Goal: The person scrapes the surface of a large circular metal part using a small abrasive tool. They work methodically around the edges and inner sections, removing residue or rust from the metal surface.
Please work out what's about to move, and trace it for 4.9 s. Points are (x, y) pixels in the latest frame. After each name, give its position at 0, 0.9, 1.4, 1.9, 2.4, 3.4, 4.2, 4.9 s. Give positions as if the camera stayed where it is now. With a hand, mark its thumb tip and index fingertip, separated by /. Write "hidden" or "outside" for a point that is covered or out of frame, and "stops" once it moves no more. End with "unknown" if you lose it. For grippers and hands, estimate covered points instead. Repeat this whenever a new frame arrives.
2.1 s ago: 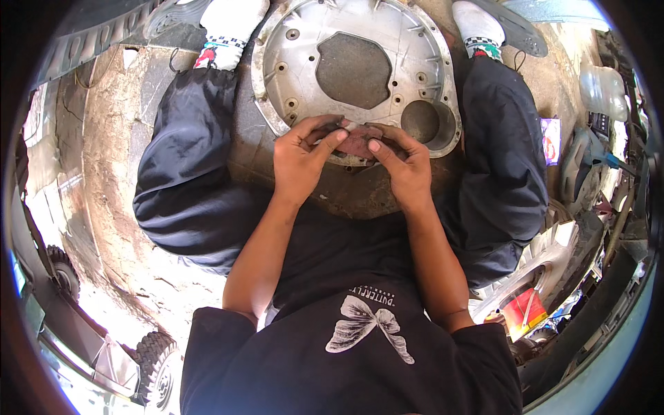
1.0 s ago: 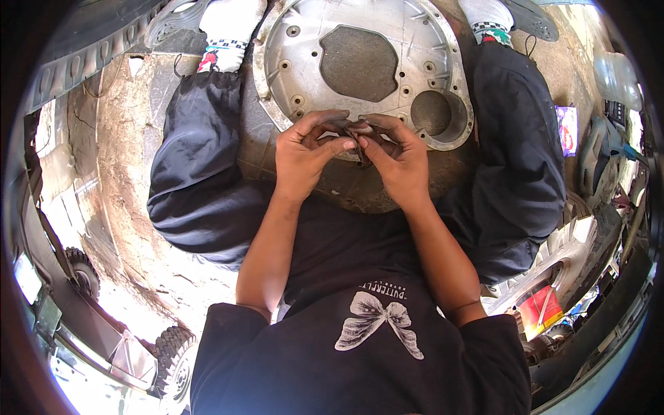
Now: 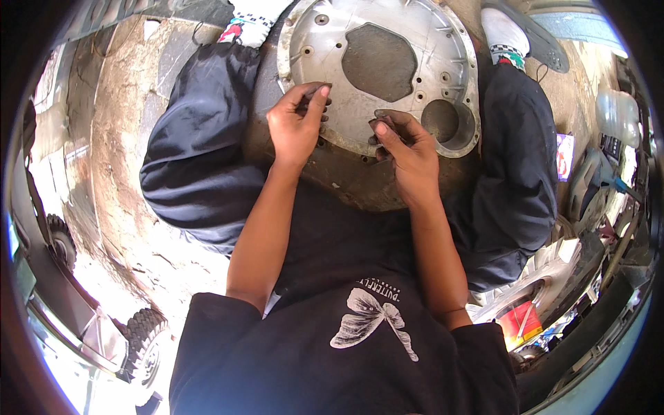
folded reddish-brown sandpaper: (380, 127) (361, 147) (376, 151) (371, 145) (355, 141) (369, 150) (370, 150) (377, 150)
left hand: (325, 91)/(324, 88) (310, 64)/(306, 42) (296, 67)/(307, 52) (292, 66)/(303, 51) (294, 69)/(307, 54) (292, 73)/(304, 57) (294, 76)/(308, 60) (290, 77)/(306, 63)
right hand: (374, 127)/(375, 117) (346, 148)/(350, 137) (358, 152)/(362, 139) (353, 150)/(359, 140) (341, 144)/(348, 134) (352, 153)/(361, 144) (352, 156)/(361, 145) (358, 153)/(367, 141)

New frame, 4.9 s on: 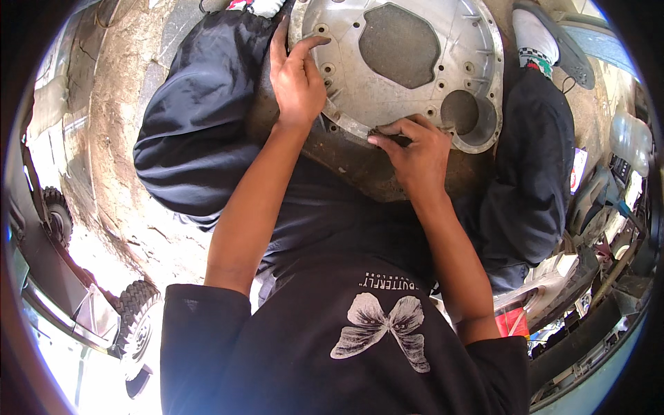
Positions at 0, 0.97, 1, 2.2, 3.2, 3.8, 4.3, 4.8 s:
folded reddish-brown sandpaper: (391, 137) (367, 133) (368, 134) (396, 140) (397, 138) (365, 130) (387, 146) (374, 131)
left hand: (304, 51)/(322, 37) (306, 58)/(324, 44) (305, 57)/(324, 44) (298, 40)/(319, 30) (299, 35)/(319, 25) (300, 40)/(317, 28) stops
right hand: (370, 138)/(381, 127) (352, 140)/(365, 129) (356, 141)/(369, 130) (379, 143)/(390, 135) (379, 143)/(388, 131) (349, 138)/(361, 127) (363, 147)/(379, 136) (351, 134)/(370, 128)

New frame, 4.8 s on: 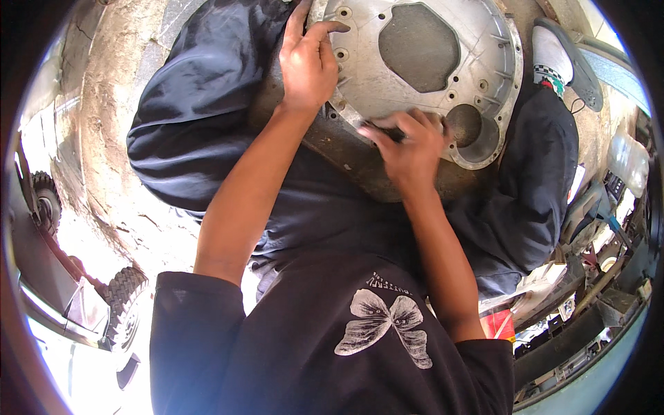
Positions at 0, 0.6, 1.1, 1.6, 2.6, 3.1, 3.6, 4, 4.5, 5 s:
folded reddish-brown sandpaper: (384, 132) (384, 136) (389, 139) (366, 122) (400, 145) (391, 140) (376, 122) (365, 118) (367, 121) (381, 141)
right hand: (360, 133)/(380, 128) (362, 134)/(382, 128) (364, 140)/(383, 132) (353, 129)/(371, 122) (377, 145)/(394, 137) (371, 143)/(391, 138) (360, 126)/(378, 120) (354, 130)/(373, 123) (355, 130)/(375, 124) (360, 140)/(379, 135)

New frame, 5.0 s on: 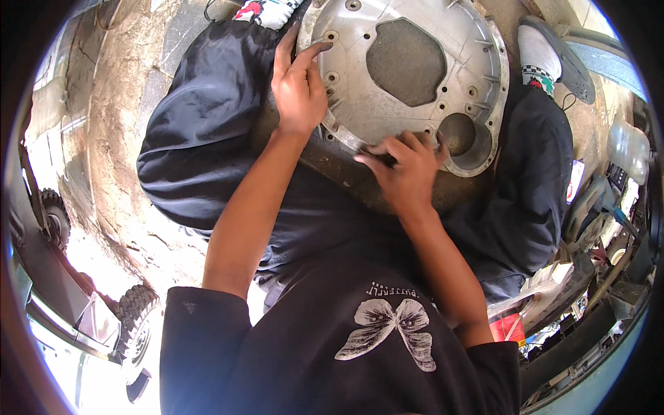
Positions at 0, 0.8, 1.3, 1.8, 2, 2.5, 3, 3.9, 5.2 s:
folded reddish-brown sandpaper: (378, 157) (384, 157) (442, 156) (460, 149) (454, 143) (420, 148) (397, 152) (395, 153) (364, 136)
left hand: (310, 57)/(326, 41) (310, 57)/(326, 42) (308, 50)/(324, 35) (366, 141)/(376, 115) (361, 154)/(370, 134) (377, 128)/(377, 118) (364, 93)/(364, 94) (338, 52)/(341, 36) (335, 56)/(341, 47)
right hand: (358, 156)/(375, 151) (362, 157)/(381, 151) (428, 153)/(442, 152) (453, 141)/(456, 136) (444, 142)/(449, 135) (410, 155)/(412, 142) (387, 160)/(393, 146) (378, 158)/(391, 149) (351, 143)/(369, 136)

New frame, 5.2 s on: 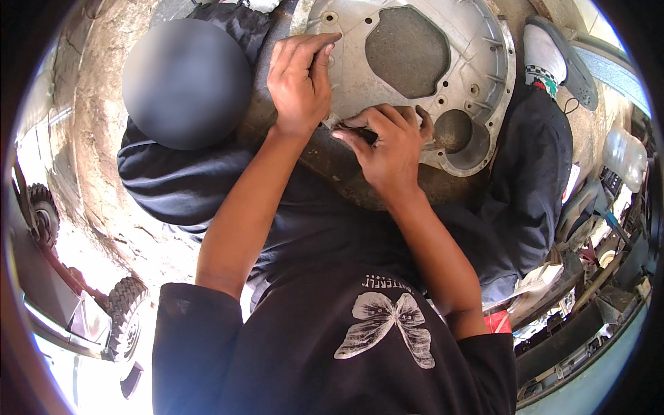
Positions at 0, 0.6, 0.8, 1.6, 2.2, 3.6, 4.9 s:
folded reddish-brown sandpaper: (355, 131) (389, 153) (351, 129) (385, 149) (344, 127) (386, 153) (404, 148)
left hand: (327, 45)/(334, 36) (324, 45)/(331, 37) (327, 45)/(333, 37) (323, 48)/(329, 40) (327, 47)/(333, 37) (326, 45)/(333, 36) (403, 158)/(394, 133)
right hand: (341, 138)/(360, 131) (368, 153)/(385, 147) (339, 137)/(356, 130) (363, 150)/(381, 143) (330, 134)/(346, 124) (371, 159)/(388, 151) (419, 149)/(409, 135)

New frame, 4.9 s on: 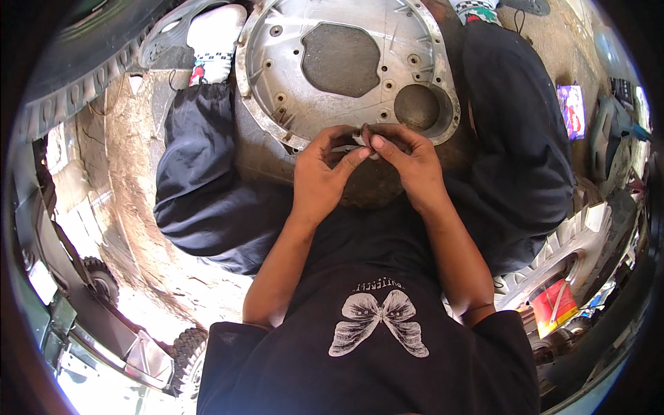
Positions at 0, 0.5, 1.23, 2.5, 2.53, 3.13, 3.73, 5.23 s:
folded reddish-brown sandpaper: (365, 140) (362, 141) (349, 140) (360, 158) (360, 159) (380, 153) (383, 155) (390, 147)
left hand: (365, 149)/(354, 132) (360, 151)/(356, 136) (343, 145)/(344, 139) (353, 164)/(367, 148) (353, 164)/(366, 148) (370, 156)/(383, 143) (369, 157)/(382, 146) (381, 151)/(393, 135)
right hand: (375, 135)/(368, 128) (373, 135)/(370, 130) (353, 161)/(361, 137) (437, 61)/(449, 49) (443, 60)/(451, 49) (455, 54)/(453, 50) (461, 56)/(454, 53) (462, 54)/(454, 48)

